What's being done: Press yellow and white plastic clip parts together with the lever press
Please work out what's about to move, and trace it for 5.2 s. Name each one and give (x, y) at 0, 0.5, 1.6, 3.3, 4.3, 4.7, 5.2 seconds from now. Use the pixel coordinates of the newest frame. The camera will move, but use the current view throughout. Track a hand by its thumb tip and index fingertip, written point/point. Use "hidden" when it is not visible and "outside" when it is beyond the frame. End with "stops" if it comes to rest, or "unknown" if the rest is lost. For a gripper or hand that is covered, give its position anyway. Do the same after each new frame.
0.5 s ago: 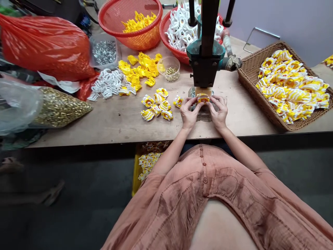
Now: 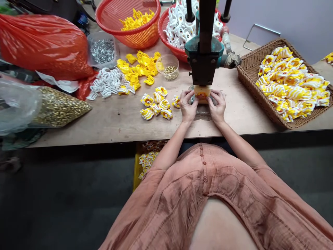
yellow and white plastic clip: (166, 113) (166, 113) (166, 113) (165, 105) (201, 102) (202, 95) (202, 95)
metal press lever with pink knob: (227, 42) (227, 42) (228, 96) (226, 43) stops
left hand: (200, 96)/(198, 93) (200, 98)/(199, 94) (207, 117)/(196, 89) (170, 111)/(174, 98) (201, 109)/(198, 98) (202, 97)/(200, 94) (201, 98)/(200, 96)
right hand: (207, 98)/(206, 94) (207, 97)/(204, 95) (209, 117)/(223, 117) unknown

